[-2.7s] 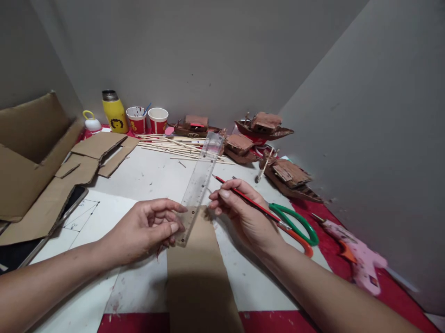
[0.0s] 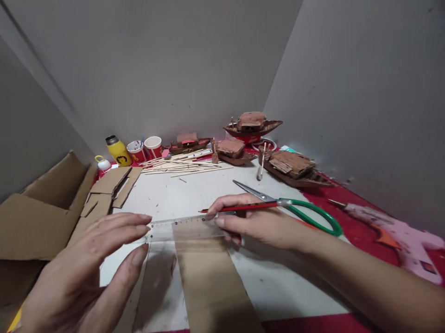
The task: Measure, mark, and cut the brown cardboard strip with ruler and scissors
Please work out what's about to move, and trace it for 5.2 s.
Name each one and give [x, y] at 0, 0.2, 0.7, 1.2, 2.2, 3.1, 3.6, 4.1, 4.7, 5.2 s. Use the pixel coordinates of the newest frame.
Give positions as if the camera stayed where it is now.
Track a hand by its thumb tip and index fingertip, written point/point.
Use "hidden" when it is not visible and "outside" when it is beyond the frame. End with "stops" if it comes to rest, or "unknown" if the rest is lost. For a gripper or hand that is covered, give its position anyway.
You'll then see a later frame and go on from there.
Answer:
clear plastic ruler: [182, 229] [185, 259] [195, 276] [193, 267] [196, 260] [198, 263] [181, 220] stops
red pencil: [245, 206] [247, 211] [243, 204] [237, 213] [232, 225] [229, 254] [235, 224] [232, 218] [227, 218] [226, 219]
right hand: [212, 223]/[209, 223] [217, 231]/[216, 233] [211, 212]/[211, 212] [206, 216]/[205, 215] [199, 228]/[198, 226] [205, 244]/[201, 245] [208, 211]/[202, 215] [208, 210]/[202, 208] [204, 212]/[198, 209] [205, 212]/[198, 211]

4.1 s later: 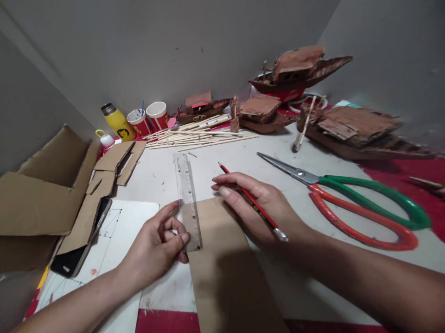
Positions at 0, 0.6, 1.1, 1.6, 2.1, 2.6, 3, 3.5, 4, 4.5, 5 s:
red pencil: [252, 201] [245, 201] [243, 201] [244, 202] [246, 200] [259, 199] [260, 231] [259, 234] [258, 237] [249, 237] [234, 236]
left hand: [194, 232]/[182, 204] [191, 230]/[180, 202] [192, 225]/[179, 200] [193, 222]/[179, 198] [192, 221]/[179, 196] [191, 222]/[180, 196] [190, 223]/[180, 196] [190, 224]/[179, 196] [190, 224]/[179, 196] [189, 220]/[179, 196] [191, 216]/[178, 197]
right hand: [221, 190]/[212, 187] [214, 193]/[207, 189] [216, 193]/[208, 191] [215, 194]/[207, 189] [218, 191]/[210, 183] [211, 214]/[215, 221] [212, 238]/[217, 243] [213, 236]/[218, 247] [213, 239]/[215, 251] [213, 241]/[216, 248] [212, 244]/[215, 245]

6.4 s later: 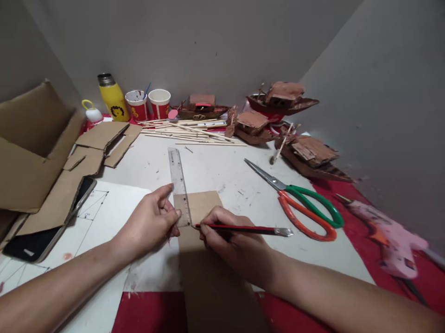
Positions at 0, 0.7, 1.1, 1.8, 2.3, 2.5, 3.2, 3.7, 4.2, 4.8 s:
clear plastic ruler: [179, 187] [179, 186] [180, 186] [179, 187] [180, 187] [179, 187] [180, 186] [181, 187] [180, 186] [200, 186]
red pencil: [242, 228] [246, 226] [247, 225] [246, 224] [247, 224] [247, 225] [249, 220] [248, 221] [259, 208] [298, 219]
left hand: [183, 210]/[174, 185] [183, 211]/[174, 185] [183, 211]/[173, 185] [184, 212]/[173, 185] [183, 212]/[173, 186] [183, 212]/[172, 186] [182, 212]/[172, 186] [183, 213]/[173, 186] [183, 212]/[173, 186] [206, 210]/[192, 183]
right hand: [204, 227]/[207, 236] [205, 225]/[207, 235] [205, 227]/[207, 234] [204, 225]/[206, 233] [205, 226]/[206, 234] [205, 226]/[206, 235] [206, 223]/[209, 234] [206, 225]/[208, 234] [211, 211]/[221, 218] [249, 213]/[250, 220]

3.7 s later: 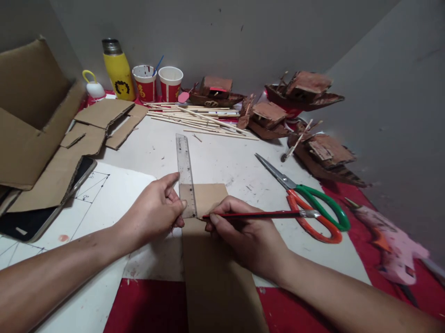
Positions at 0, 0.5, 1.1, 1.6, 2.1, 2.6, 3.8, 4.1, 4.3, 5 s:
clear plastic ruler: [186, 176] [185, 174] [209, 175] stops
red pencil: [259, 216] [278, 203] [316, 218] [314, 213] [314, 213] [313, 213] [309, 214] [309, 214] [310, 215] [307, 218]
left hand: [187, 203]/[177, 174] [187, 202]/[177, 174] [215, 201]/[199, 172] [218, 199]/[196, 165] [221, 198]/[194, 165] [221, 198]/[195, 163] [219, 196]/[197, 164] stops
right hand: [212, 216]/[214, 226] [223, 203]/[230, 210] [262, 208]/[261, 215] [263, 203]/[260, 212] [263, 203]/[260, 212] [260, 203]/[259, 211] [257, 205]/[258, 211] [256, 206]/[258, 212] [257, 206]/[259, 211] [254, 210]/[255, 216]

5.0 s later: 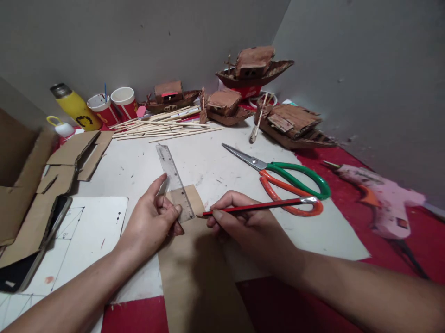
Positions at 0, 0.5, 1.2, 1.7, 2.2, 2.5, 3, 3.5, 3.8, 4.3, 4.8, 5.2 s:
clear plastic ruler: [175, 182] [175, 182] [174, 183] [156, 172] [148, 164] [161, 161] [179, 214] [183, 218] [191, 233] [193, 234] [185, 218] [207, 228]
red pencil: [257, 206] [251, 214] [254, 214] [253, 217] [256, 218] [305, 245] [249, 228] [244, 224] [252, 235] [280, 241] [287, 250] [303, 231]
left hand: [183, 204]/[166, 175] [183, 206]/[167, 175] [183, 205]/[168, 175] [168, 193]/[153, 167] [158, 185]/[140, 159] [148, 197]/[148, 179] [163, 208]/[169, 212] [159, 219]/[168, 217] [164, 229]/[168, 231] [162, 224]/[154, 241] [185, 230]/[190, 228] [193, 232]/[192, 259]
right hand: [209, 211]/[215, 216] [207, 217]/[212, 226] [208, 215]/[212, 227] [208, 217]/[210, 226] [210, 216]/[211, 226] [235, 205]/[222, 200] [217, 207]/[207, 194] [217, 212]/[206, 200] [222, 212]/[209, 207] [226, 224]/[226, 232] [214, 223]/[219, 228] [227, 213]/[223, 196]

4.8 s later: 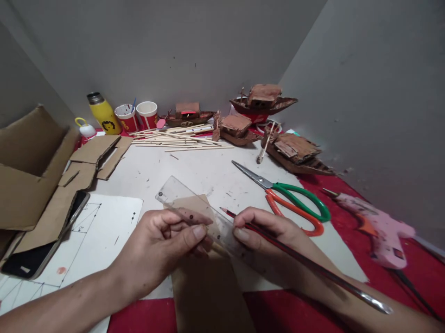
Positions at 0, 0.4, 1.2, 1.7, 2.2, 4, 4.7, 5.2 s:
clear plastic ruler: [205, 220] [227, 231] [196, 238] [187, 238] stops
red pencil: [299, 257] [315, 240] [274, 252] [269, 255] hidden outside outside [264, 264]
brown cardboard strip: [205, 268] [205, 268] [205, 268] [205, 268] [205, 268] [205, 288] [200, 287] [201, 264]
left hand: [210, 229]/[212, 229] [216, 232]/[213, 257] [178, 257]/[188, 237] [182, 274]/[190, 249] [193, 302]/[191, 253] [195, 303]/[194, 250] [190, 301]/[193, 248] [181, 289]/[196, 250]
right hand: [232, 228]/[233, 235] [247, 219]/[240, 205] [238, 238]/[229, 230] [238, 234]/[227, 235] unknown

